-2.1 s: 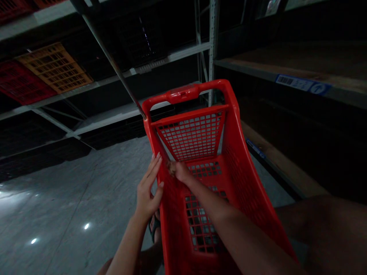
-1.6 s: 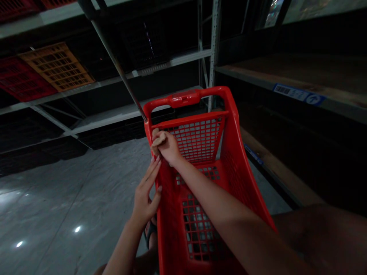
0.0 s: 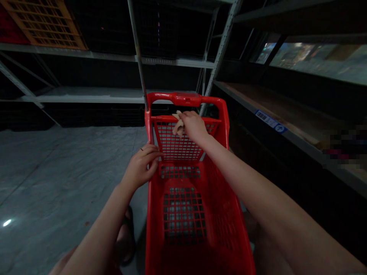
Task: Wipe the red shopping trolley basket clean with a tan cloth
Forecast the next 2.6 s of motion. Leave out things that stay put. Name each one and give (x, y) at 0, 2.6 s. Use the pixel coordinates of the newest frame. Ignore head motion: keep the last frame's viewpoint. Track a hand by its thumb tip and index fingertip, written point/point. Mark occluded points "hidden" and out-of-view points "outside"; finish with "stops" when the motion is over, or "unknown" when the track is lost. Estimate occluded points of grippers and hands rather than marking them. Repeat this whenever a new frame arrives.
left hand: (156, 159)/(167, 156) (175, 153)/(173, 156)

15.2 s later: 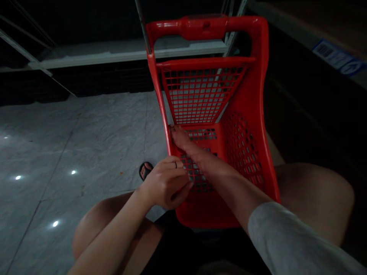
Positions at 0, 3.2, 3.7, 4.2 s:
tan cloth: (173, 131) hidden (254, 126) (233, 128)
left hand: (190, 181)/(185, 191) (195, 184)/(190, 190) (262, 136)/(244, 108) (234, 119)/(235, 120)

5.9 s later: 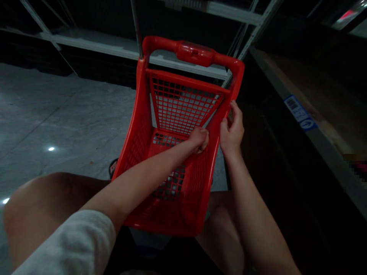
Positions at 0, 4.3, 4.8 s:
tan cloth: (202, 143) hidden (185, 234)
right hand: (223, 120)/(229, 102) (187, 166)/(175, 164) (182, 165)/(177, 163)

